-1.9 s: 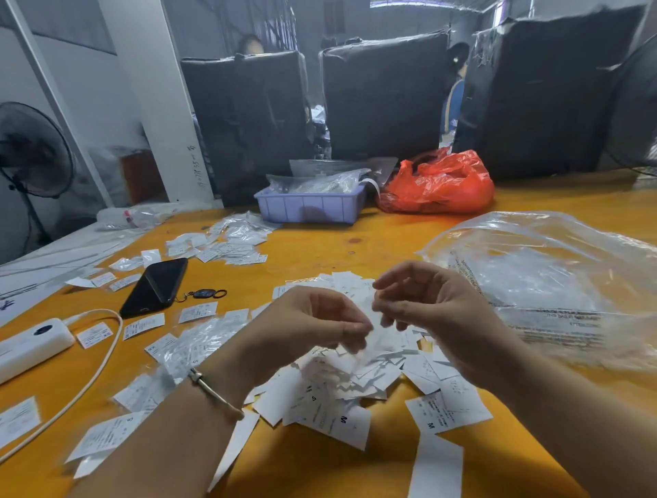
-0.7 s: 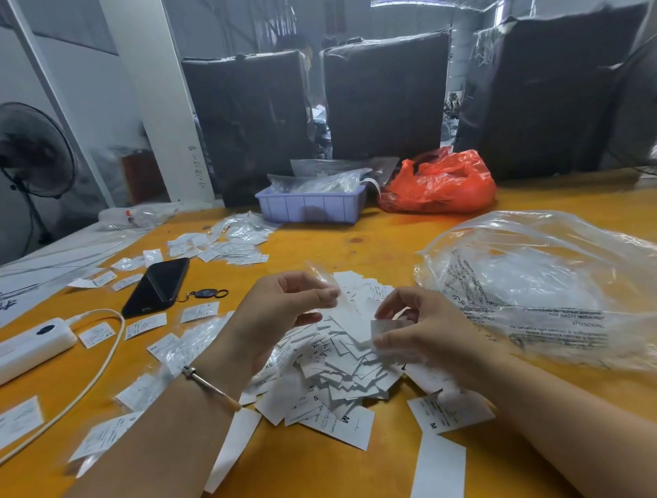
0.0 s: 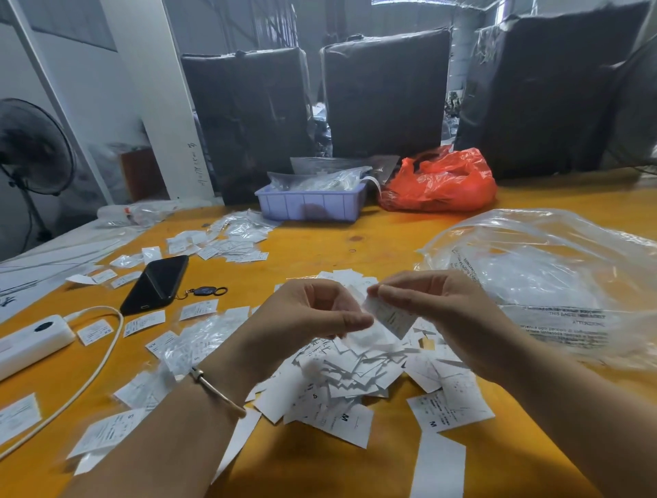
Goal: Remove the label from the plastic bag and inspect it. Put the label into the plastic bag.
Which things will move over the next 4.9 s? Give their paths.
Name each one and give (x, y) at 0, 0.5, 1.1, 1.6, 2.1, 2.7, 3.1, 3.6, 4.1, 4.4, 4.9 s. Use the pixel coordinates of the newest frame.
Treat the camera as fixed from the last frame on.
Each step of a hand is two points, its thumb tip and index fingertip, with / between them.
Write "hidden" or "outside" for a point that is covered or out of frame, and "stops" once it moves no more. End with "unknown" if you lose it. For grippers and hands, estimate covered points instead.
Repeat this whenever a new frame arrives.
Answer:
small clear plastic bag: (359, 320) (362, 330) (373, 322) (366, 313) (362, 310) (372, 314) (375, 325) (365, 320) (363, 324) (364, 329) (357, 331)
white size L label: (391, 312) (395, 346) (409, 300) (424, 270) (397, 255) (382, 308) (391, 316) (395, 256) (378, 282) (380, 306) (357, 331)
left hand: (375, 328)/(359, 326) (363, 319)/(366, 312) (372, 311)/(375, 316) (368, 304)/(368, 301) (366, 301)/(363, 295) (371, 294)/(373, 292) (370, 308)/(373, 306) (374, 316)/(365, 307) (378, 316)/(367, 310) (377, 313)/(376, 315) (371, 303)/(376, 304)
right hand: (380, 299)/(370, 298) (368, 332)/(363, 336) (379, 308)/(378, 297) (424, 258)/(429, 216) (411, 257)/(432, 242) (377, 291)/(374, 296) (389, 289)/(381, 307) (415, 256)/(424, 204) (400, 272)/(389, 246) (390, 293)/(381, 277) (379, 298)/(365, 297)

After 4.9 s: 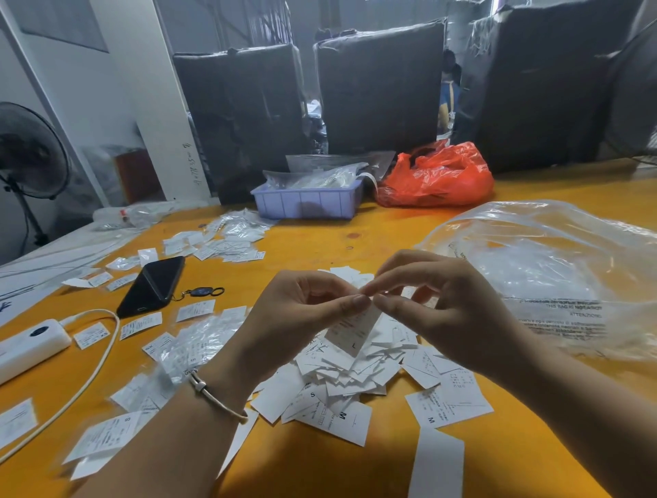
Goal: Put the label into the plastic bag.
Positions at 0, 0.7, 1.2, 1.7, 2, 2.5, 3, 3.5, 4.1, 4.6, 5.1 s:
small clear plastic bag: (352, 329) (349, 322) (217, 342) hidden hidden hidden hidden hidden hidden hidden hidden
white size L label: (352, 329) (349, 326) (215, 345) hidden hidden hidden hidden hidden hidden hidden hidden
small clear plastic bag: hidden hidden hidden hidden hidden (483, 252) (365, 296) (330, 283) (328, 303) (326, 295) (351, 299)
white size S label: hidden hidden hidden hidden hidden hidden hidden hidden (374, 290) (400, 267) (392, 248)
left hand: (366, 300)/(371, 301) (354, 295)/(356, 297) (235, 311)/(236, 322) (258, 292)/(266, 277) (306, 297)/(315, 289) (318, 301)/(329, 295) (368, 303)/(367, 276) (312, 273)/(310, 274) (315, 305)/(322, 297) (339, 302)/(334, 278) (361, 307)/(351, 282)
right hand: (374, 295)/(360, 294) (383, 300)/(377, 296) (495, 277)/(491, 266) (508, 276)/(502, 281) (496, 267)/(492, 271) (480, 240)/(477, 243) (375, 311)/(377, 280) (356, 333)/(348, 290) (390, 282)/(382, 282) (411, 265)/(412, 235) (408, 255)/(400, 221)

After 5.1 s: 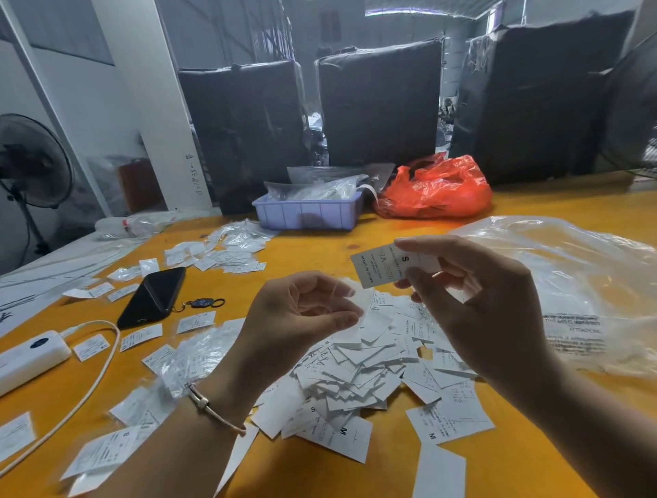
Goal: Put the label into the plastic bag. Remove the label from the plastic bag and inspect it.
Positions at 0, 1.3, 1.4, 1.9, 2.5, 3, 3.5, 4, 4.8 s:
small clear plastic bag: (352, 313) (354, 325) (355, 324) (354, 329) (261, 330) (219, 352) hidden hidden hidden
white size S label: (392, 263) (365, 305) (361, 312) (356, 321) (260, 332) (217, 354) hidden hidden hidden
small clear plastic bag: hidden hidden hidden hidden hidden hidden hidden (396, 305) (317, 299)
left hand: (362, 322)/(352, 295) (364, 317)/(361, 302) (362, 317)/(361, 302) (366, 322)/(363, 306) (279, 307)/(285, 309) (242, 337)/(241, 319) (322, 319)/(323, 320) (367, 312)/(357, 286) (313, 292)/(294, 278)
right hand: (408, 270)/(400, 237) (389, 292)/(377, 273) (383, 297)/(373, 284) (381, 304)/(379, 281) (436, 269)/(431, 276) (494, 296)/(505, 288) (488, 276)/(502, 286) (410, 273)/(403, 289) (346, 348)/(335, 298)

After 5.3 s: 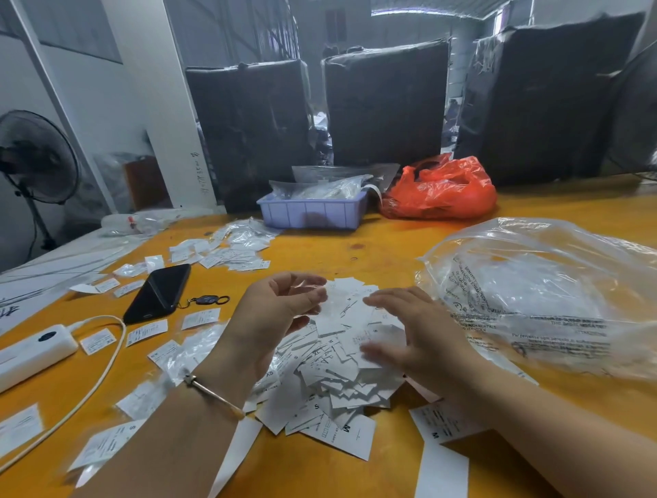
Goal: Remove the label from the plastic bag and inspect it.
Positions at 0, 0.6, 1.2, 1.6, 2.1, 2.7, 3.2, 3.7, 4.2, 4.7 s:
small clear plastic bag: (328, 301) (334, 311) (346, 309) (350, 306) (361, 310) (366, 317) (369, 325) (367, 326) (361, 326) (288, 310)
white size S label: hidden (386, 339) (377, 339) (409, 288) (401, 279) (395, 291) (384, 306) (372, 313) (361, 328) (288, 311)
left hand: (326, 294)/(327, 284) (329, 318)/(333, 302) (339, 317)/(335, 310) (349, 318)/(338, 291) (369, 323)/(362, 290) (375, 329)/(370, 294) (377, 331)/(372, 298) (373, 332)/(366, 302) (369, 324)/(362, 298) (286, 286)/(294, 291)
right hand: (357, 340)/(359, 295) (358, 342)/(363, 312) (368, 336)/(375, 330) (405, 303)/(406, 254) (389, 286)/(406, 225) (392, 288)/(386, 250) (402, 289)/(369, 261) (387, 304)/(380, 288) (375, 310)/(366, 299) (486, 268)/(470, 271)

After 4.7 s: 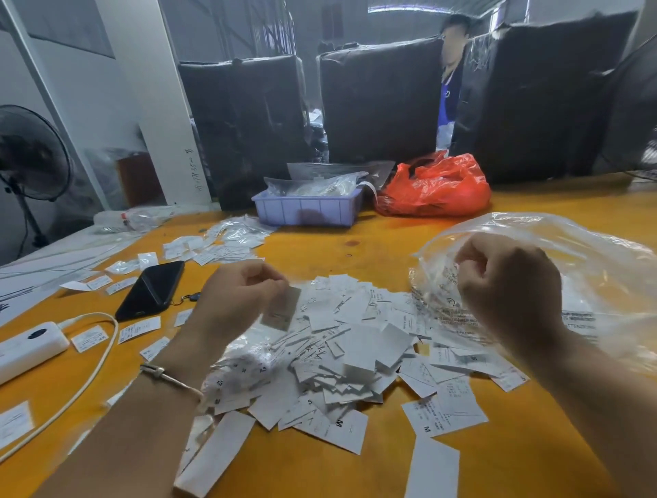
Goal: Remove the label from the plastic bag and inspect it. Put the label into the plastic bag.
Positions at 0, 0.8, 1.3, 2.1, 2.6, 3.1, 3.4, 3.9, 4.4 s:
small clear plastic bag: hidden hidden hidden (395, 306) (364, 323) (344, 312) (329, 291) (331, 290) (348, 312)
white size XXL label: (360, 347) (360, 347) (360, 347) (360, 347) (360, 347) (360, 347) (360, 347) (373, 332) (393, 283)
left hand: (279, 282)/(287, 287) (243, 302)/(244, 297) (304, 296)/(312, 291) (368, 304)/(357, 274) (355, 313)/(355, 317) (346, 303)/(347, 311) (334, 310)/(327, 305) (329, 303)/(325, 301) (347, 312)/(344, 302)
right hand: (479, 264)/(462, 267) (501, 281)/(500, 292) (478, 285)/(495, 273) (393, 280)/(393, 282) (383, 293)/(391, 279) (503, 285)/(491, 274) (423, 286)/(418, 283) (367, 317)/(360, 325) (392, 295)/(390, 280)

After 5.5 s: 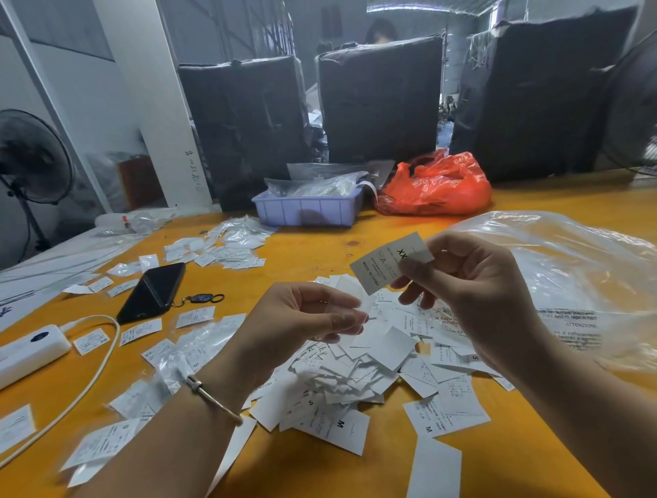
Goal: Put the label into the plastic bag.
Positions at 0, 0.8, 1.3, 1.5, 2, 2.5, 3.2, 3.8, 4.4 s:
small clear plastic bag: (357, 320) (357, 323) (355, 335) (354, 331) (354, 329) (351, 329) (348, 328) (335, 334) (227, 351)
white size XXL label: (391, 263) (387, 278) (371, 307) (366, 296) (363, 299) (354, 319) (350, 323) (331, 343) (222, 357)
left hand: (357, 319)/(359, 305) (361, 321)/(365, 306) (370, 332)/(375, 320) (365, 325)/(373, 307) (367, 321)/(375, 305) (367, 322)/(375, 306) (365, 322)/(374, 309) (338, 310)/(341, 312) (235, 338)/(231, 331)
right hand: (404, 262)/(405, 265) (395, 276)/(395, 279) (383, 304)/(382, 305) (396, 278)/(393, 261) (389, 284)/(385, 267) (380, 297)/(372, 292) (371, 316)/(370, 296) (374, 305)/(367, 303) (443, 278)/(441, 292)

